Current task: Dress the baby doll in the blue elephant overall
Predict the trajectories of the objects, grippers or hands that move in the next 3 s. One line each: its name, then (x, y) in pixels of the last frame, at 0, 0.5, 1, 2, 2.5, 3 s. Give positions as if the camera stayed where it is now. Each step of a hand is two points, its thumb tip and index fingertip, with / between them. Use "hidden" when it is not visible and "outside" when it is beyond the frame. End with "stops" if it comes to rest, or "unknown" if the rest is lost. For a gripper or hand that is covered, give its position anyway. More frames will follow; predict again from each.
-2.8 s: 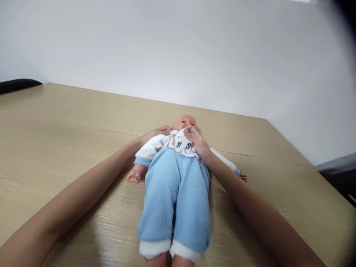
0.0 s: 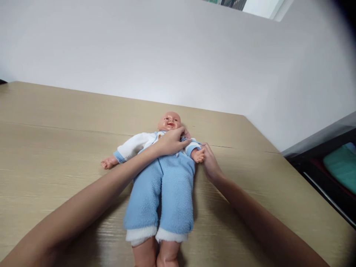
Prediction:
left hand: (192, 140)/(189, 140) (182, 134)/(185, 131) (186, 137)/(185, 135) (196, 158)/(189, 156) (202, 154)/(201, 145) (199, 153)/(203, 144)

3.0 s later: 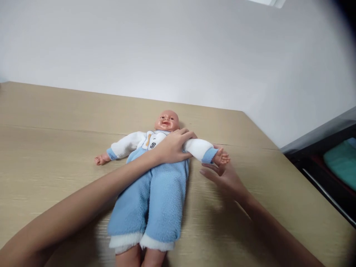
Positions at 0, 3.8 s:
baby doll: (157, 159) (138, 139)
blue elephant overall: (152, 185) (128, 171)
left hand: (193, 153)/(197, 143) (135, 101)/(143, 107)
right hand: (201, 170)/(208, 149) (184, 181)/(182, 183)

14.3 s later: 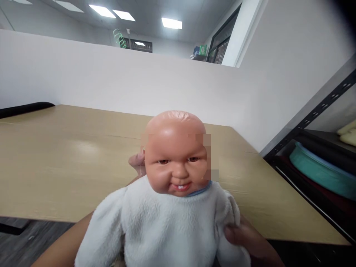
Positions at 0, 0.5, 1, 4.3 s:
baby doll: hidden (168, 173) hidden (168, 150)

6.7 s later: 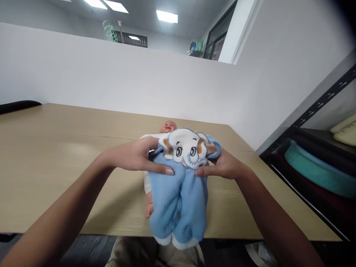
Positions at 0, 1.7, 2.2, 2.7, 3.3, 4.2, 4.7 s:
blue elephant overall: (180, 184) (176, 161) (173, 175) (166, 185) (163, 176) (160, 192) (162, 177)
left hand: (174, 173)/(177, 159) (160, 159)/(172, 159) (170, 179)/(170, 177) (154, 178)/(152, 168) (155, 171)/(153, 163) (149, 192)/(146, 178) (146, 174)/(149, 166)

